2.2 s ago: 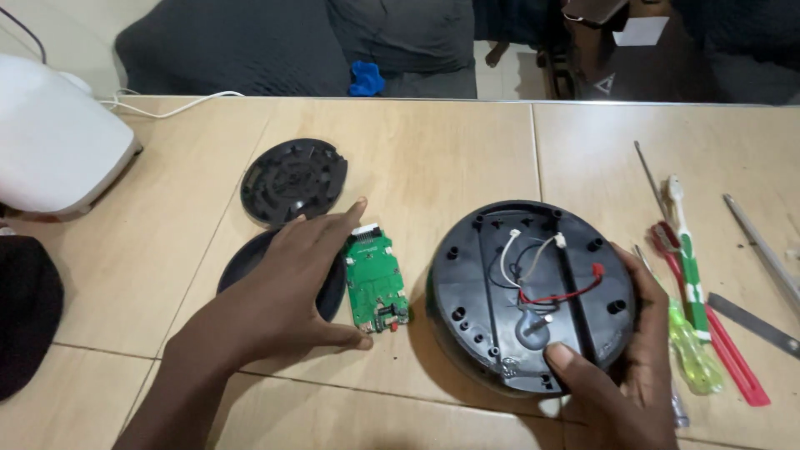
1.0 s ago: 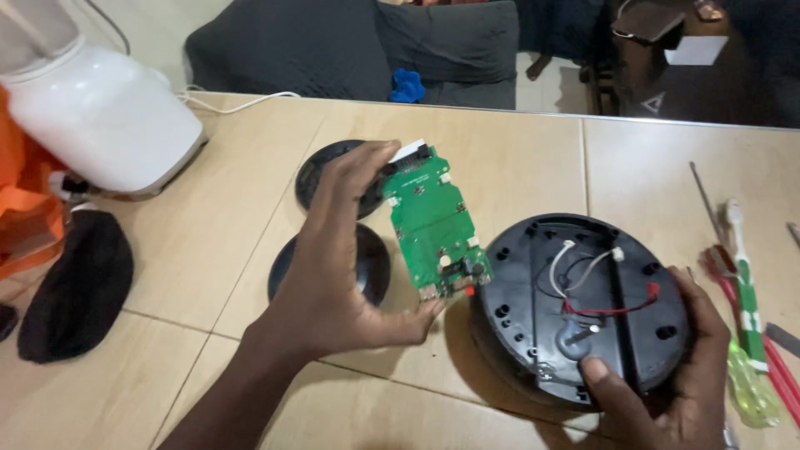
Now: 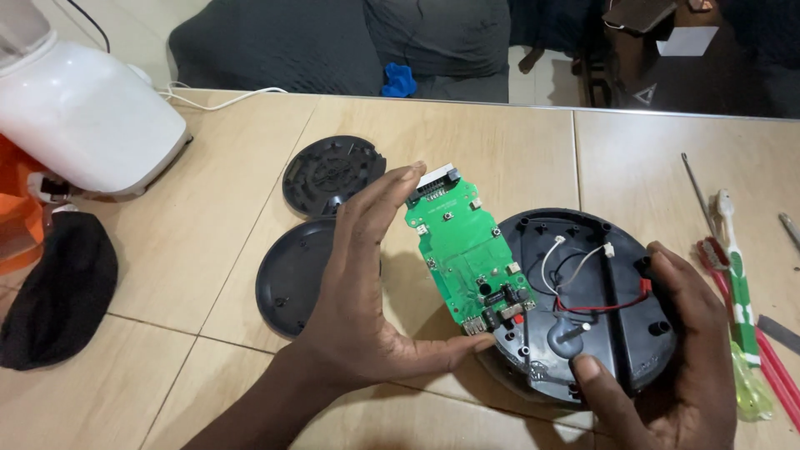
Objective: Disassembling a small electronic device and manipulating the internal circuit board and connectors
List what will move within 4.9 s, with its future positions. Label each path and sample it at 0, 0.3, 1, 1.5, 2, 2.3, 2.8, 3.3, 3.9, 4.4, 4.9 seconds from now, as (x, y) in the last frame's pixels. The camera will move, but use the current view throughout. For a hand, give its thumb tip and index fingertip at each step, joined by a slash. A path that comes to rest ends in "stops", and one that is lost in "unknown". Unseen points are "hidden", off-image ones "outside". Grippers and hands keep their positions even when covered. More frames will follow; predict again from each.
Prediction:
green circuit board: (468, 252) (467, 252) (553, 323) (563, 265) (562, 288) (569, 302) (551, 270) (636, 335) (582, 312) (574, 291) (577, 297)
left hand: (491, 342)/(409, 180) (490, 340)/(411, 181) (541, 423)/(472, 225) (560, 347)/(495, 179) (555, 383)/(501, 193) (561, 400)/(510, 198) (534, 352)/(478, 174) outside/(517, 173) (571, 425)/(528, 171) (571, 389)/(520, 177) (521, 292)/(512, 208)
right hand: (585, 362)/(657, 255) (584, 363)/(659, 258) (583, 293)/(590, 230) (593, 272)/(593, 231) (611, 280)/(605, 232) (599, 265)/(593, 235) (585, 263)/(595, 248) (630, 286)/(607, 259) (595, 291)/(596, 293) (599, 273)/(604, 285) (604, 287)/(604, 268)

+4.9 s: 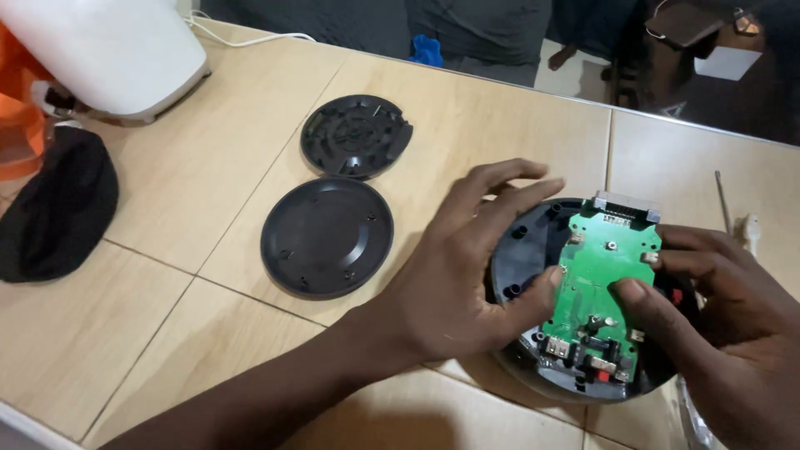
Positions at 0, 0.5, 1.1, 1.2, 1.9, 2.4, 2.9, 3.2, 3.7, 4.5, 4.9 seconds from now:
green circuit board: (604, 290) (603, 288) (609, 280) (605, 284) (596, 294) (590, 293) (591, 293) (593, 290) (594, 287) (593, 298) (585, 298)
white wire connector: hidden hidden (586, 228) (569, 230) (574, 228) (563, 227) (547, 227) (544, 235) (553, 237) stops
left hand: (556, 273)/(558, 185) (556, 263)/(571, 235) (569, 275)/(573, 257) (567, 257)/(563, 252) (554, 244)/(558, 241) (554, 233)/(559, 210) (546, 241)/(545, 230) (535, 246)/(538, 226) (545, 244)/(547, 227) (543, 244)/(547, 229) (544, 252)/(545, 231)
right hand: (627, 286)/(630, 267) (628, 300)/(644, 283) (630, 290)/(632, 271) (631, 297)/(643, 276) (628, 294)/(632, 289) (620, 296)/(626, 279) (623, 288)/(630, 287) (622, 287)/(626, 268) (619, 301)/(649, 263) (639, 249)/(630, 269) (632, 248)/(615, 265)

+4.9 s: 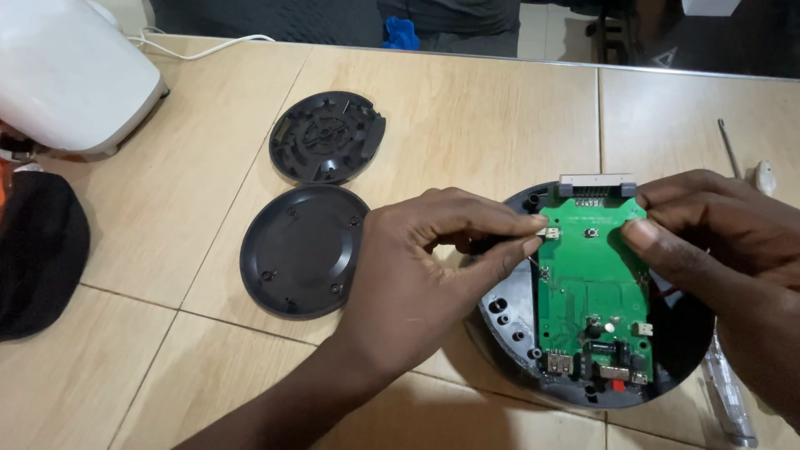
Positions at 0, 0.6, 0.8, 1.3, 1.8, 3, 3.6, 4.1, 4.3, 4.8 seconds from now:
green circuit board: (592, 284) (594, 282) (593, 282) (593, 287) (593, 284) (603, 291) (603, 292) (601, 298) (601, 298) (608, 294)
white wire connector: (541, 233) (545, 230) (546, 230) (546, 235) (544, 231) (555, 234) (553, 236) (561, 241) (559, 243) hidden
left hand: (538, 246)/(537, 223) (538, 241)/(538, 222) (534, 241)/(538, 222) (536, 250)/(541, 229) (537, 240)/(532, 227) (544, 248)/(544, 236) (544, 256)/(548, 229) (555, 241)/(540, 183) (578, 258)/(569, 171) (564, 248)/(558, 173)
right hand: (638, 224)/(621, 243) (634, 222)/(622, 241) (633, 222)/(617, 241) (632, 224)/(619, 249) (627, 229)/(631, 252) (574, 231)/(606, 177) (568, 237)/(600, 187) (652, 235)/(597, 162) (674, 275)/(592, 154) (697, 257)/(644, 211)

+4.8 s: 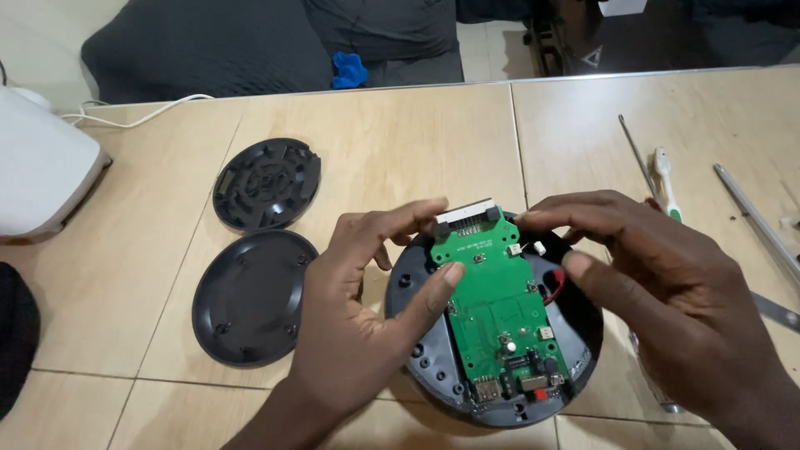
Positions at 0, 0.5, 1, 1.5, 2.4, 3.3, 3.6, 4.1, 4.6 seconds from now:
green circuit board: (496, 304) (494, 307) (492, 316) (495, 313) (488, 317) (488, 319) (485, 317) stops
white wire connector: (539, 247) (544, 255) (537, 251) (535, 248) (513, 260) (505, 264) (511, 258) (517, 260) (510, 262)
left hand: (452, 268)/(441, 201) (457, 271)/(449, 207) (452, 272)/(448, 217) (450, 265)/(454, 214) (442, 254)/(441, 211) (441, 254)/(439, 206) (430, 262)/(430, 203) (454, 319)/(447, 199) (506, 437)/(443, 182)
right hand: (573, 256)/(530, 219) (551, 254)/(537, 239) (549, 257)/(535, 247) (538, 265)/(539, 237) (519, 253)/(519, 255) (506, 249)/(507, 255) (533, 267)/(528, 231) (537, 267)/(531, 247) (534, 264)/(534, 258)

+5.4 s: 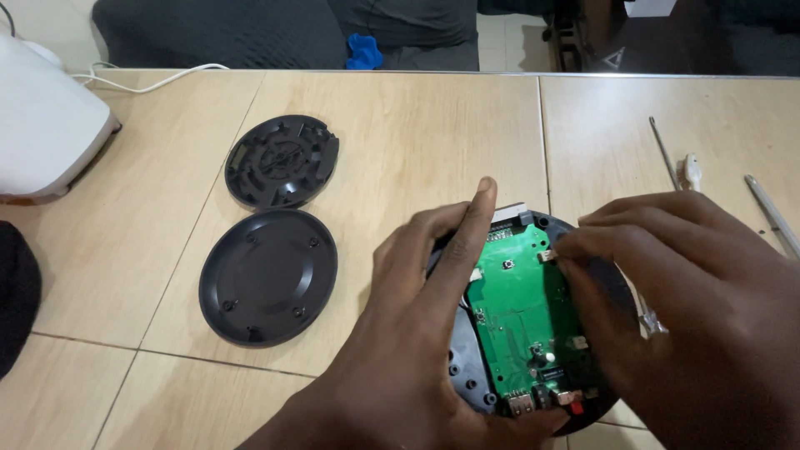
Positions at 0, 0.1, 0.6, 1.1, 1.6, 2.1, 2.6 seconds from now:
green circuit board: (525, 312) (526, 311) (521, 308) (534, 304) (540, 309) (543, 313) (536, 312)
red wire connector: (599, 277) (599, 277) (599, 277) (599, 277) (602, 301) (615, 341) (598, 345)
left hand: (565, 430)/(489, 181) (571, 420)/(481, 174) (566, 423)/(472, 186) (563, 414)/(501, 180) (565, 425)/(496, 190) (567, 427)/(503, 193) (558, 419)/(504, 194)
right hand: (565, 247)/(565, 242) (574, 249)/(563, 245) (592, 257)/(551, 251) (639, 289)/(621, 265) (592, 308)/(601, 297) (624, 328)/(597, 326) (613, 319)/(597, 325)

